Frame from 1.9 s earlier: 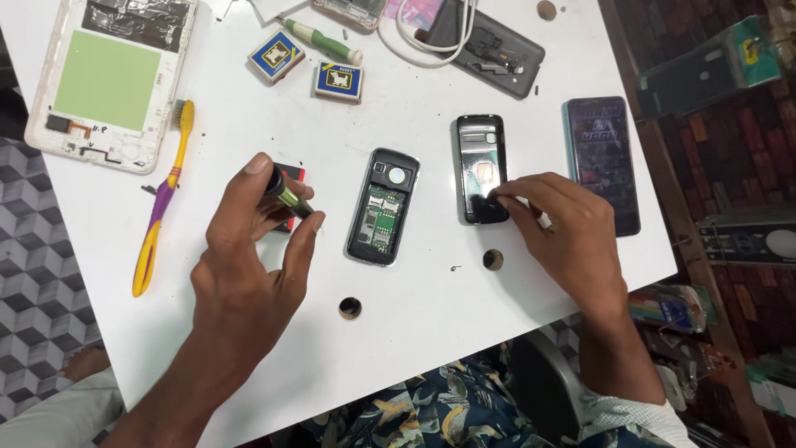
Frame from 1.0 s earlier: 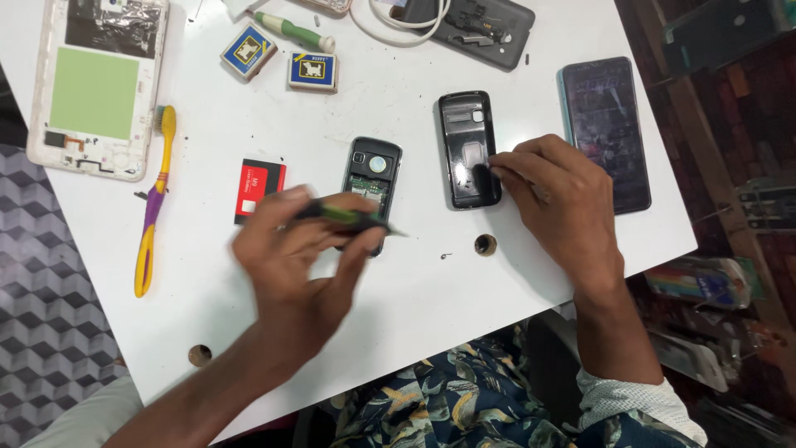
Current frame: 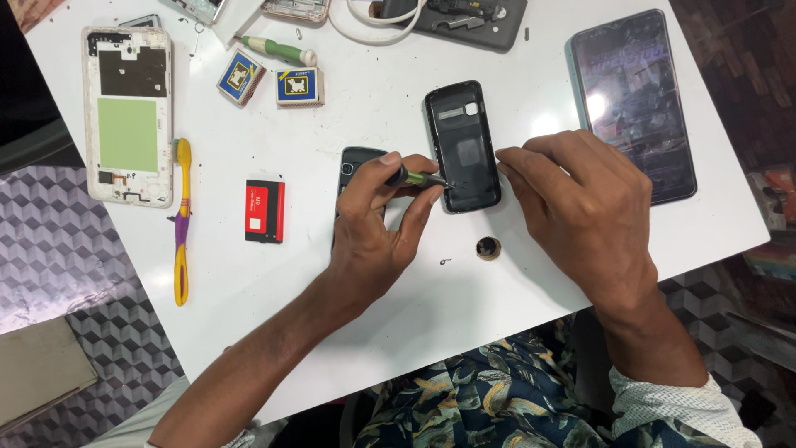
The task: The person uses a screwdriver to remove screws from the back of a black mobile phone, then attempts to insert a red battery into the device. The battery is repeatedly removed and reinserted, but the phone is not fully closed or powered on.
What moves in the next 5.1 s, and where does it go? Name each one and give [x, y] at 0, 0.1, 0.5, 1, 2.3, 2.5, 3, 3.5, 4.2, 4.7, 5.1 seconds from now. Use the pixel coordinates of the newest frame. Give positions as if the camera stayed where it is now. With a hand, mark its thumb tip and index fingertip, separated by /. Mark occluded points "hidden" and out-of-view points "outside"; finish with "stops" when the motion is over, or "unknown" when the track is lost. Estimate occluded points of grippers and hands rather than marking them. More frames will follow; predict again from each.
green and black precision screwdriver: [418, 179] [418, 180] [417, 177] [387, 163] [201, 242] [228, 246] [232, 241] [237, 241] stops
black phone with exposed circuit board: [354, 187] [354, 187] [354, 187] [354, 187] [336, 213] stops
left hand: [434, 195]/[395, 163] [435, 195]/[397, 163] [433, 191]/[392, 161] [407, 182]/[340, 133] [221, 248]/[150, 214] [247, 252]/[178, 215] [253, 243]/[183, 220] [253, 243]/[189, 214] [256, 244]/[198, 217] stops
right hand: [505, 167]/[510, 153] [504, 168]/[508, 153] [506, 167]/[509, 156] [501, 166]/[506, 156] [359, 281]/[308, 186] [352, 282]/[294, 187] [363, 279]/[298, 182] [364, 280]/[304, 182] stops

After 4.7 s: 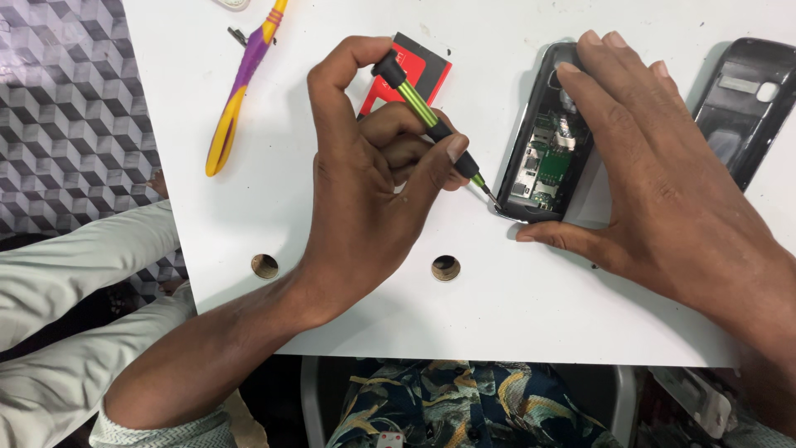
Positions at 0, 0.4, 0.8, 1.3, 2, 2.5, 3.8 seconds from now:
green and black precision screwdriver: [438, 129] [423, 124] [424, 122] [454, 169] [458, 182] [473, 189] [470, 198]
left hand: [454, 141]/[390, 49] [439, 134]/[376, 45] [445, 140]/[364, 45] [468, 196]/[436, 126] [482, 215]/[467, 140] [477, 217]/[490, 181] [494, 228]/[490, 167]
right hand: [534, 248]/[567, 79] [530, 249]/[568, 80] [527, 251]/[570, 78] [522, 253]/[567, 76] [508, 239]/[572, 71] [507, 231]/[577, 66] [504, 233]/[577, 65]

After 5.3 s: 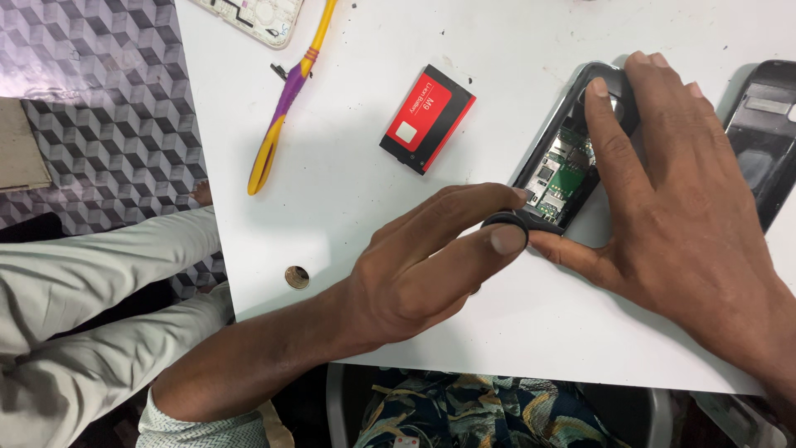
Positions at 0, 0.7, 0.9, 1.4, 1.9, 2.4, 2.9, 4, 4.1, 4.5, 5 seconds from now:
green and black precision screwdriver: [506, 220] [515, 197] [545, 191] [526, 210] [518, 206] [517, 219] [498, 198] [494, 198] [500, 199] [497, 205] [508, 209]
left hand: [509, 244]/[524, 209] [507, 228]/[517, 196] [528, 238]/[538, 206] [516, 230]/[516, 201] [508, 237]/[503, 196] [493, 244]/[518, 216] [500, 243]/[501, 204] [509, 227]/[498, 174] [515, 236]/[518, 184] [502, 246]/[501, 179] [502, 233]/[515, 203]
right hand: [536, 248]/[600, 92] [531, 244]/[601, 91] [526, 243]/[602, 91] [525, 242]/[609, 96] [525, 244]/[605, 93] [523, 243]/[603, 92] stops

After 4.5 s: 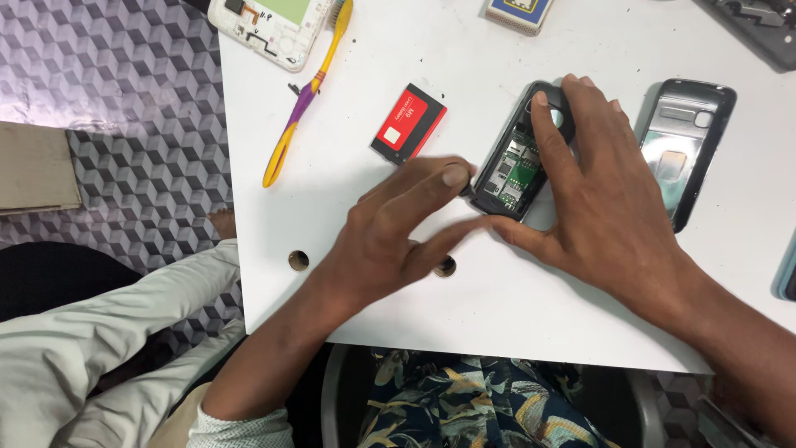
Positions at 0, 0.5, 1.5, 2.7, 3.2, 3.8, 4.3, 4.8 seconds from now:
green and black precision screwdriver: [466, 187] [472, 183] [468, 183] [476, 177] [491, 179] [466, 171] [463, 168] [473, 186]
left hand: [474, 226]/[465, 160] [473, 213]/[471, 167] [469, 211]/[487, 175] [484, 217]/[497, 174] [482, 220]/[500, 179] [470, 216]/[466, 156] [469, 210]/[473, 165] [467, 218]/[483, 184]

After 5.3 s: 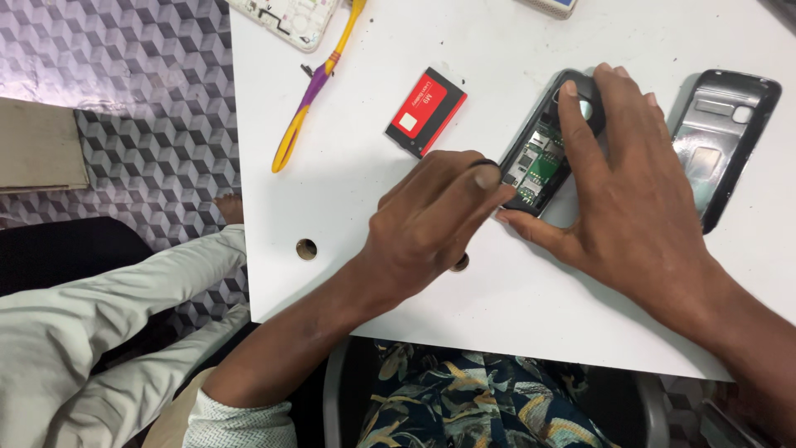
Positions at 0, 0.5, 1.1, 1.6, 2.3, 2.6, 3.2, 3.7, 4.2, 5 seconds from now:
green and black precision screwdriver: [488, 169] [508, 183] [479, 173] [502, 192] [499, 191] [466, 176] [379, 139] [371, 128] [378, 147] [385, 149]
black phone with exposed circuit board: [547, 146] [549, 146] [547, 147] [547, 147] [546, 143] [559, 144] [539, 163] [533, 164] [556, 140] [593, 143]
left hand: [508, 194]/[495, 166] [513, 211]/[522, 174] [491, 197]/[493, 154] [479, 236]/[520, 196] [476, 226]/[527, 189] [501, 210]/[530, 172] [423, 138]/[343, 105] [417, 137]/[330, 97] [419, 150]/[337, 131] [413, 154]/[323, 140]
right hand: [509, 224]/[571, 95] [511, 225]/[569, 92] [508, 226]/[569, 95] [509, 228]/[568, 93] [510, 226]/[569, 91] [511, 222]/[579, 93] [525, 261]/[566, 94] [520, 266]/[561, 101] [515, 227]/[599, 85] outside

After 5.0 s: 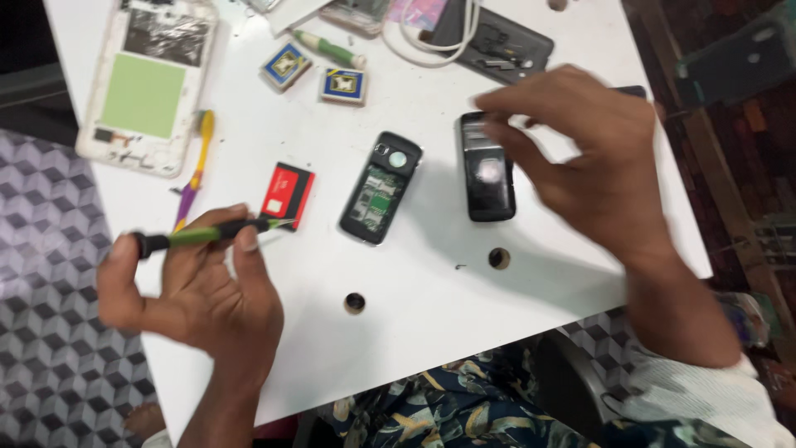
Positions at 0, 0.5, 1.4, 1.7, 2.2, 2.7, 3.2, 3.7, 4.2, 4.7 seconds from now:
green and black precision screwdriver: [205, 234] [297, 208] [418, 160] [417, 161] [418, 161] [337, 214] [274, 245] [263, 244] [273, 244] [264, 242]
left hand: [239, 230]/[137, 244] [323, 222]/[241, 196] [428, 176]/[389, 131] [429, 177]/[387, 131] [431, 178]/[388, 136] [356, 229]/[290, 202] [300, 251]/[224, 243] [293, 246]/[206, 247] [298, 244]/[224, 249] [295, 237]/[257, 224]
right hand: [494, 131]/[490, 112] [594, 155]/[601, 138] [651, 206]/[639, 173] [648, 200]/[638, 172] [635, 195]/[634, 168] [583, 182]/[582, 161] [511, 177]/[513, 156] [500, 304]/[493, 282] [552, 318]/[550, 287] [579, 348]/[575, 310]

